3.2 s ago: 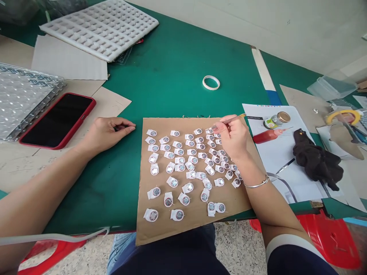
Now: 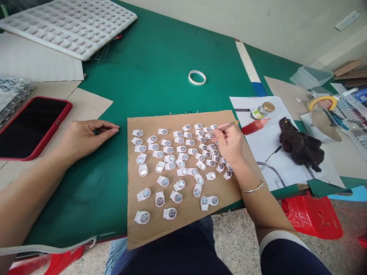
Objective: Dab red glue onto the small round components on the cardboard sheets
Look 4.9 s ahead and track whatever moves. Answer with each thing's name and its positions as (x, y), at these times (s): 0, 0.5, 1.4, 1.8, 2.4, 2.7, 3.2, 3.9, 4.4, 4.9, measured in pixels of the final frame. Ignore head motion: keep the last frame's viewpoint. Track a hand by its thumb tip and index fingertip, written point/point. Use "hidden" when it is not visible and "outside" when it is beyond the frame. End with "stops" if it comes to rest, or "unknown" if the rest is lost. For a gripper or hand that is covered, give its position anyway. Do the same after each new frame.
metal tweezers with yellow end: (225, 128) (222, 130) (220, 124) (217, 126) (228, 114) (220, 115) (214, 117) (232, 116) (227, 118) (228, 118)
right hand: (215, 131)/(218, 131) (214, 132)/(215, 135) (213, 126)/(213, 126) (209, 126)/(211, 130) (218, 116)/(219, 116) (212, 116)/(212, 117) (209, 117)/(210, 119) (221, 116)/(222, 116) (220, 119)/(220, 120) (219, 120)/(220, 121)

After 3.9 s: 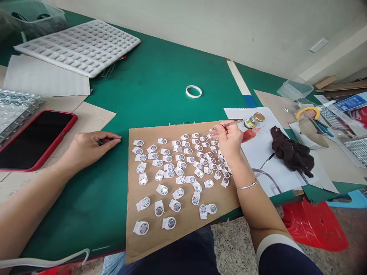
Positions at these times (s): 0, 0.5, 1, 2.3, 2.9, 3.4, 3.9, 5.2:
metal tweezers with yellow end: (226, 125) (222, 127) (223, 128) (230, 124) (241, 125) (242, 130) (235, 128) (237, 134)
right hand: (217, 126)/(217, 126) (216, 129)/(216, 129) (215, 129)/(216, 130) (223, 125)/(223, 126) (233, 126)/(233, 126) (233, 129)/(233, 130) (229, 129)/(229, 130) (227, 134)/(228, 136)

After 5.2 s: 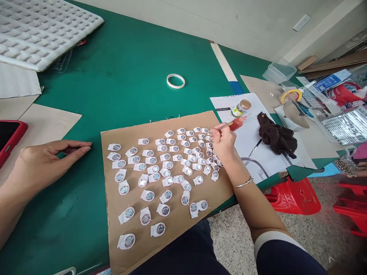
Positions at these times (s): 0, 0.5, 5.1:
metal tweezers with yellow end: (222, 127) (224, 129) (235, 144)
right hand: (212, 127)/(213, 130) (216, 131)/(217, 131) (226, 146)/(224, 147)

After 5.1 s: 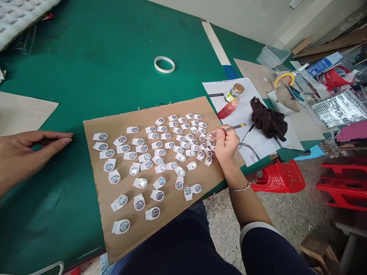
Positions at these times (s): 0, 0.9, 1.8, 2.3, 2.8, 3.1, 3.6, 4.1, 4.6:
metal tweezers with yellow end: (228, 129) (238, 130) (227, 125) (237, 128) (242, 133) stops
brown cardboard sheet with components: (163, 166) (163, 166) (163, 166) (163, 166) (176, 172) (175, 172) (177, 167) (173, 163) (173, 163)
small round component with white tab: (197, 189) (197, 189) (197, 189) (197, 189) (197, 189) (197, 189) (197, 189) (198, 181) (146, 160)
right hand: (219, 131)/(216, 133) (229, 130)/(225, 132) (223, 126)/(220, 128) (241, 131)/(242, 128) (242, 153)/(241, 146) (238, 156)/(238, 149) (241, 167)/(241, 158) (205, 186)/(199, 180) (155, 161)/(139, 163)

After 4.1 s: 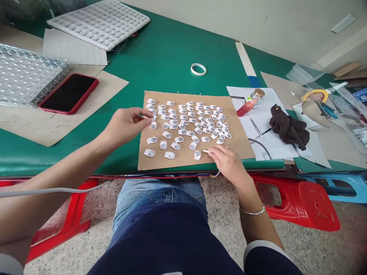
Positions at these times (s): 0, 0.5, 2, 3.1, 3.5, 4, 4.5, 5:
small round component with white tab: (206, 151) (176, 113) (209, 142) hidden hidden hidden hidden hidden
left hand: (153, 122)/(153, 117) (174, 115)/(180, 110) (174, 115)/(178, 114) (177, 126)/(183, 120) (176, 124)/(183, 120) (174, 124)/(182, 121) (176, 126)/(183, 124) (175, 129)/(182, 128)
right hand: (211, 154)/(207, 151) (182, 114)/(174, 108) (215, 143)/(211, 140) (184, 128)/(179, 124) (186, 126)/(182, 122) (183, 130)/(181, 129) (185, 128)/(183, 126) (187, 128)/(182, 129)

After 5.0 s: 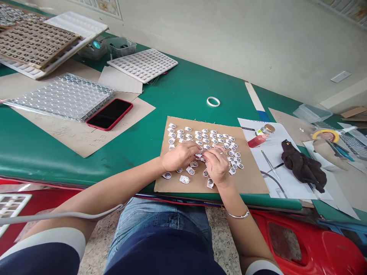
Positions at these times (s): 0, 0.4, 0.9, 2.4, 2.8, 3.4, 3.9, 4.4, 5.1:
small round component with white tab: (199, 155) (198, 156) (205, 154) (207, 153) (211, 153) (207, 156) hidden hidden hidden
left hand: (196, 154)/(202, 154) (193, 155)/(198, 159) (202, 154)/(208, 148) (185, 126)/(187, 125) (176, 115)/(178, 112) (180, 120)/(183, 120) (190, 139)/(194, 137) (196, 151)/(204, 146) (192, 140)/(196, 134)
right hand: (206, 154)/(202, 155) (204, 155)/(199, 156) (211, 155)/(208, 154) (211, 153)/(208, 155) (214, 152)/(210, 153) (208, 159)/(205, 158) (199, 158)/(199, 157) (200, 148)/(201, 152) (205, 154)/(204, 156)

